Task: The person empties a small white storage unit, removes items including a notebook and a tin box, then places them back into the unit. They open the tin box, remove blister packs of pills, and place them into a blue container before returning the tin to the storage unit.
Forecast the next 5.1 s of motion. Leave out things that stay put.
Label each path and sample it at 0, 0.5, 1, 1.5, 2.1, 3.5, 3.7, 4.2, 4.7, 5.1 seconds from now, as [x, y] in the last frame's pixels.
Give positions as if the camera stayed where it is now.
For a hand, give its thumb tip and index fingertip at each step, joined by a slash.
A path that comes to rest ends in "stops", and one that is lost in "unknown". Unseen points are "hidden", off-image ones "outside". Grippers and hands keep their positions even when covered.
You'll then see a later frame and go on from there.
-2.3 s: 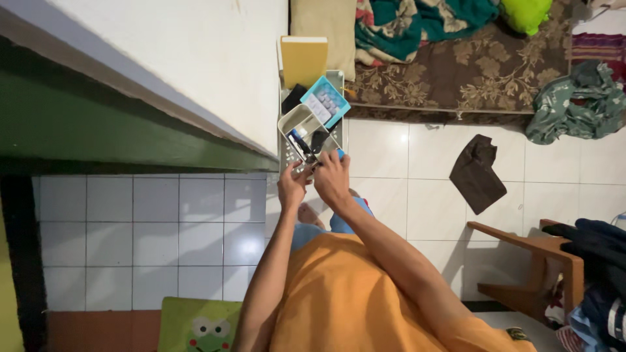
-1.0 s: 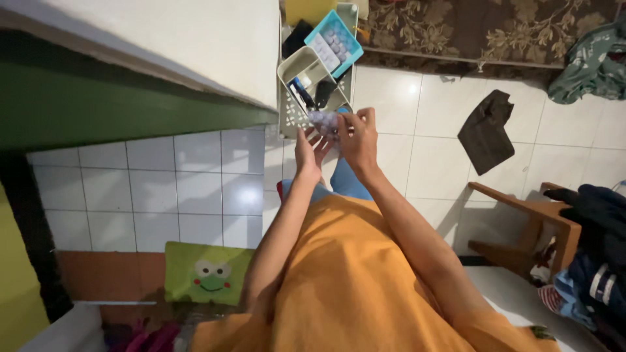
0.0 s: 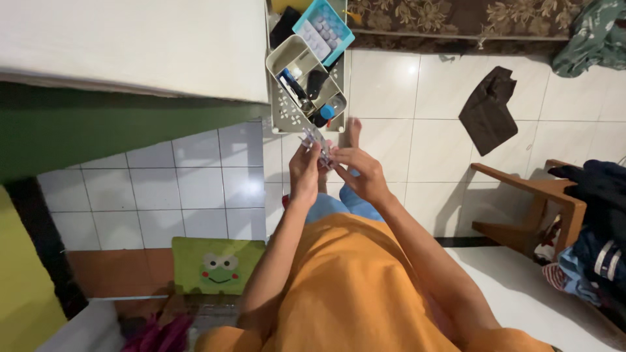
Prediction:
bunch of pill blister packs: [319, 148] [331, 182] [354, 233] [326, 221] [266, 170] [291, 148] [291, 155] [311, 184] [281, 182] [298, 116]
single pill blister pack: hidden [314, 139] [314, 139] [314, 139] [314, 139] [298, 164] [295, 167] [309, 206] [303, 205] [334, 121]
left hand: [316, 144]/[320, 137] [334, 169]/[327, 149] [364, 224]/[356, 192] [331, 216]/[333, 191] [267, 174]/[273, 172] [293, 150]/[291, 144] [296, 152]/[293, 148] [318, 179]/[317, 184] [286, 175]/[286, 181] [302, 103]/[308, 109]
right hand: [335, 167]/[333, 157] [338, 210]/[343, 184] [344, 264]/[363, 199] [315, 245]/[347, 197] [268, 198]/[303, 187] [292, 171]/[303, 168] [290, 168]/[298, 168] [312, 205]/[309, 201] [311, 205]/[296, 204] [338, 133]/[343, 129]

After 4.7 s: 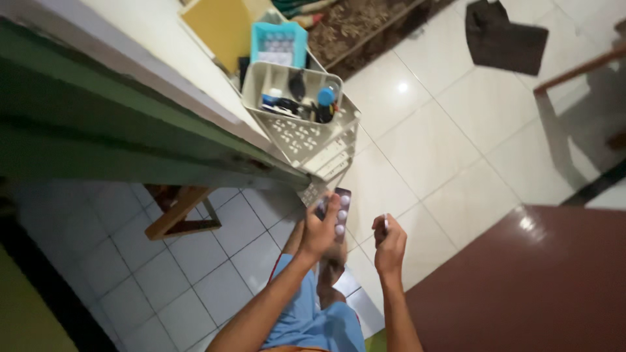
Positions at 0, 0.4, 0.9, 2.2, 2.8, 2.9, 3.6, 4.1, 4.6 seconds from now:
bunch of pill blister packs: [337, 212] [299, 117] [280, 79] [264, 66] [256, 88] [258, 91] [255, 83] [252, 72] [272, 87]
single pill blister pack: [383, 227] [345, 111] [276, 55] hidden hidden hidden hidden hidden hidden
left hand: [337, 199]/[343, 208] [294, 105]/[306, 110] [269, 76]/[278, 83] [261, 72]/[268, 84] [258, 83]/[262, 83] [257, 87]/[263, 86] [253, 73]/[264, 75] [246, 60]/[253, 65] [256, 80]/[265, 83]
right hand: [392, 219]/[375, 231] [352, 107]/[355, 100] [274, 34]/[270, 32] [266, 41]/[267, 41] [272, 37]/[267, 33] [272, 40]/[266, 34] [276, 44]/[277, 44] [262, 59]/[257, 55] [276, 39]/[276, 38]

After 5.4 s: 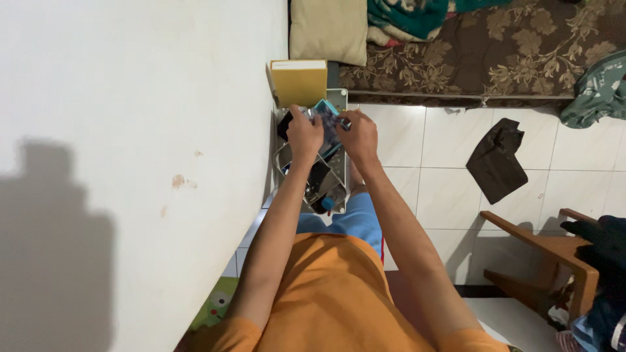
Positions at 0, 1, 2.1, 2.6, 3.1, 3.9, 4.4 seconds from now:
small black object: hidden hidden hidden hidden [310, 175] [316, 171] [295, 121]
left hand: [320, 116]/[299, 106] [321, 123]/[314, 104] [329, 112]/[308, 104] [320, 123]/[314, 118] [304, 194]/[303, 193] [313, 182]/[311, 179] [303, 177]/[301, 170]
right hand: [338, 125]/[341, 115] [339, 125]/[341, 114] [339, 125]/[343, 116] [336, 131]/[341, 116] [303, 177]/[301, 171] [317, 192]/[316, 180] [308, 126]/[305, 118]

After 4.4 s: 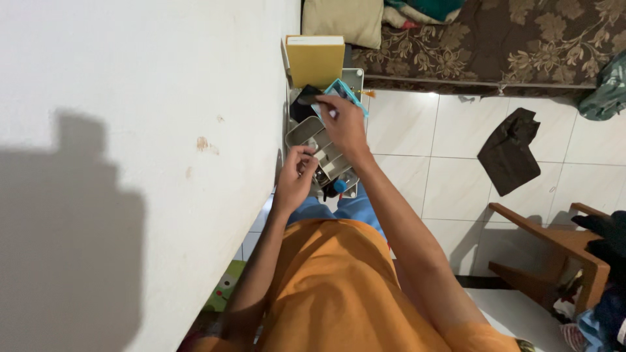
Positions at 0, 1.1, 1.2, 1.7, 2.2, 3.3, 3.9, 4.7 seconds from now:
turquoise plastic container: [341, 98] [341, 98] [341, 98] [344, 110] [371, 138] [365, 135] [352, 119] [351, 118]
bunch of pill blister packs: [335, 110] [335, 110] [335, 110] [337, 111] [365, 136] [359, 131] [345, 118] [349, 116]
left hand: [315, 158]/[313, 151] [327, 163]/[340, 149] [325, 165]/[338, 153] [340, 160]/[344, 146] [370, 144]/[360, 123] [358, 145]/[324, 108] [328, 170]/[327, 148] [360, 147]/[350, 123]
right hand: [322, 105]/[319, 96] [357, 163]/[354, 153] [355, 159]/[353, 149] [362, 117]/[365, 106] [396, 157]/[398, 142] [383, 157]/[386, 142] [367, 143]/[375, 128] [365, 140]/[373, 126]

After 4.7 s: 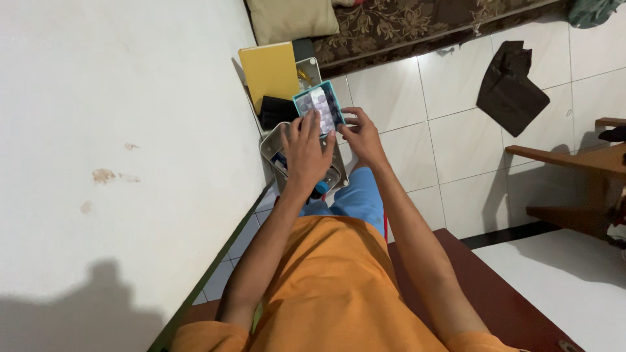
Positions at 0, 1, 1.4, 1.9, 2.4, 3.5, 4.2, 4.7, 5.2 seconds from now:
small bottle with blue cap: [323, 187] [323, 187] [323, 187] [334, 192] [347, 173] [338, 253] [290, 189] [282, 192] hidden
blue sachet: [280, 161] [280, 161] [280, 161] [280, 161] [280, 161] [280, 161] [282, 156] [294, 161] [292, 185]
left hand: [332, 134]/[316, 114] [329, 125]/[325, 106] [296, 146]/[291, 127] [313, 173]/[315, 160] [305, 173]/[305, 162] [345, 268]/[327, 257] [296, 199]/[282, 189] [292, 205]/[278, 190] [286, 201]/[286, 185]
right hand: [340, 126]/[344, 110] [340, 127]/[346, 106] [343, 122]/[356, 99] [327, 200]/[321, 180] [348, 176]/[352, 164] [343, 267]/[344, 252] [280, 177]/[283, 166] [301, 173]/[304, 163] [298, 202]/[298, 194]

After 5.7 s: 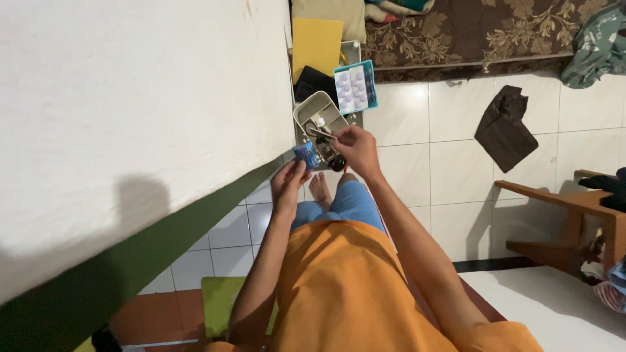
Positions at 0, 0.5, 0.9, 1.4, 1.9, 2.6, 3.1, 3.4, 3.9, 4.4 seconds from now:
turquoise plastic container: [356, 88] [356, 88] [382, 92] [441, 164] [602, 194] outside outside outside outside outside
bunch of pill blister packs: [352, 89] [352, 89] [378, 92] [435, 163] [592, 191] outside outside outside outside outside
blue sachet: [306, 155] [327, 135] [336, 128] [336, 129] [336, 129] [336, 129] hidden hidden hidden hidden
left hand: [303, 165]/[306, 160] [316, 139]/[318, 135] [342, 149]/[331, 130] [434, 170]/[425, 143] [567, 202]/[557, 175] outside outside outside outside outside
right hand: [332, 141]/[337, 136] [374, 107]/[386, 96] [400, 112]/[400, 103] [455, 193]/[463, 177] [625, 229]/outside outside outside outside outside outside

